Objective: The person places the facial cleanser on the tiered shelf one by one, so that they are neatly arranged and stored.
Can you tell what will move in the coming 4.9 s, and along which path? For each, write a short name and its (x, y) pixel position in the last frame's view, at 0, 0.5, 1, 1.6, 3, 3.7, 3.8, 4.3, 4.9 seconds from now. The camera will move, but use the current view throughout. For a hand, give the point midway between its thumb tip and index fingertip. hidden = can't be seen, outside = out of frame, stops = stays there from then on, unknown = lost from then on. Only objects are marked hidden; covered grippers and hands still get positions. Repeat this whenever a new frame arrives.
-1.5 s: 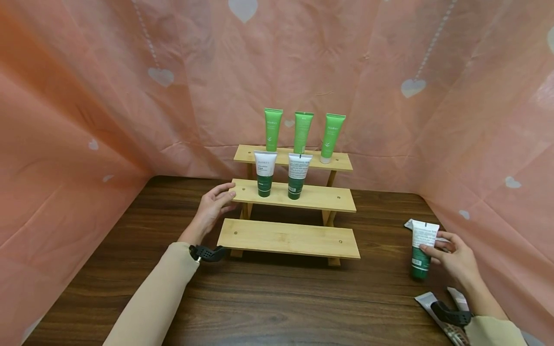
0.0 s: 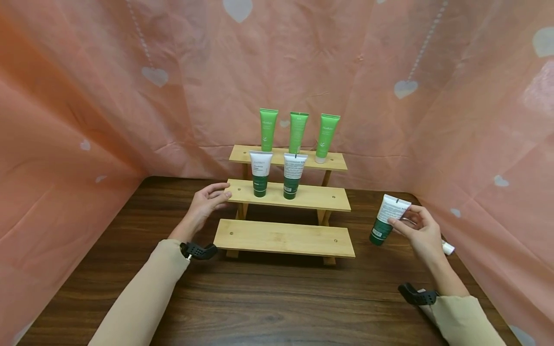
white and dark green cleanser tube: (387, 219) (376, 207) (361, 193) (340, 183) (324, 176) stops
right hand: (401, 216) (390, 203) (373, 187) (352, 174) (335, 174) (345, 187) (348, 190) (364, 204) (374, 220)

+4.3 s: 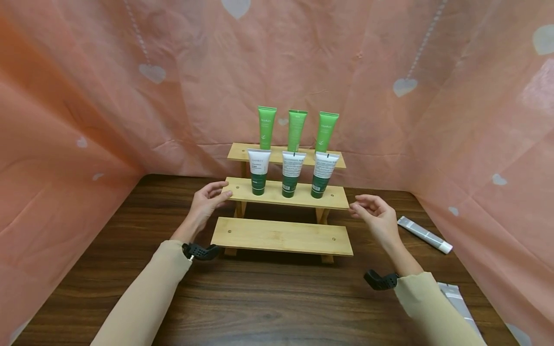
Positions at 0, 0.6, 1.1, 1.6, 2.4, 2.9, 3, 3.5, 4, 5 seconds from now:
gray cleanser tube with small print: (461, 307) (461, 307) (461, 307) (461, 307) (461, 307) (461, 307) (461, 307) (463, 316) (461, 316) (454, 288)
right hand: (363, 203) (373, 219) (382, 238) (406, 253) (452, 278) (475, 297) unknown

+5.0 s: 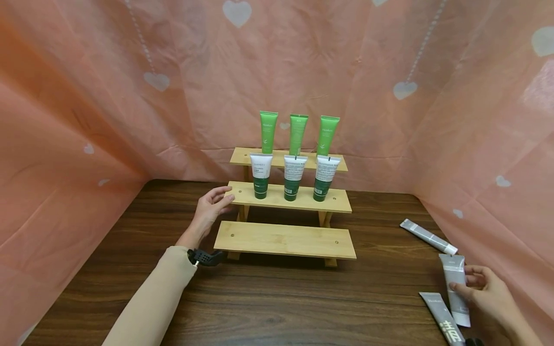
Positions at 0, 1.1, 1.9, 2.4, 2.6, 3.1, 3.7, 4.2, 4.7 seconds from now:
gray cleanser tube with small print: (456, 289) (427, 250) (395, 236) (378, 228) (368, 224) (337, 221) (301, 218) (271, 215) (259, 217)
right hand: (462, 276) (436, 243) (407, 229) (391, 222) (382, 218) (351, 211) (314, 206) (283, 203) (270, 205)

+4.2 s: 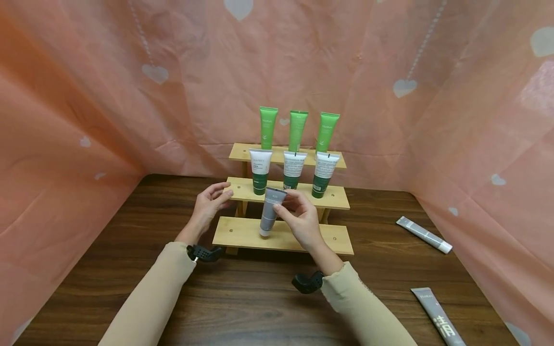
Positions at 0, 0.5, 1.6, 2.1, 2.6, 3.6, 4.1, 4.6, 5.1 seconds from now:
gray cleanser tube with small print: (270, 211) (258, 214) stops
right hand: (283, 200) (270, 201) (280, 213) (308, 217) (340, 228) (407, 260) (419, 274) (439, 292) (439, 303)

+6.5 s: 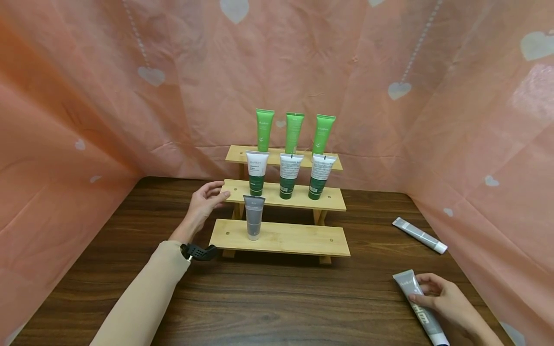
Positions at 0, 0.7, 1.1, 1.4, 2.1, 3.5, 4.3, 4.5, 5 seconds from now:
gray cleanser tube with large lettering: (421, 308) (399, 283) (391, 269) (387, 260) (370, 233) (301, 214) (289, 217) stops
right hand: (416, 288) (403, 265) (399, 254) (397, 248) (384, 223) (315, 200) (301, 204) (302, 206) (309, 216)

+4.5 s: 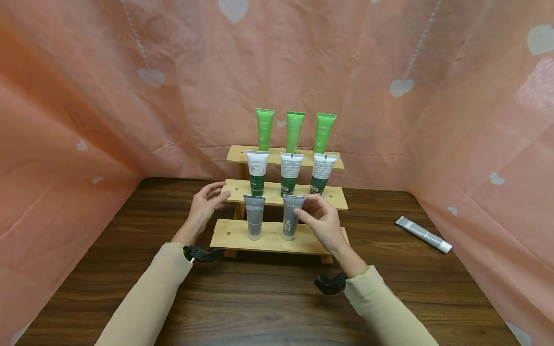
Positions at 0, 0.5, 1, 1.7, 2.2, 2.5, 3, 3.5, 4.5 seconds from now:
right hand: (302, 206) (310, 215) (331, 218) (370, 224) (396, 222) (411, 220) (425, 215) (422, 223) (421, 239)

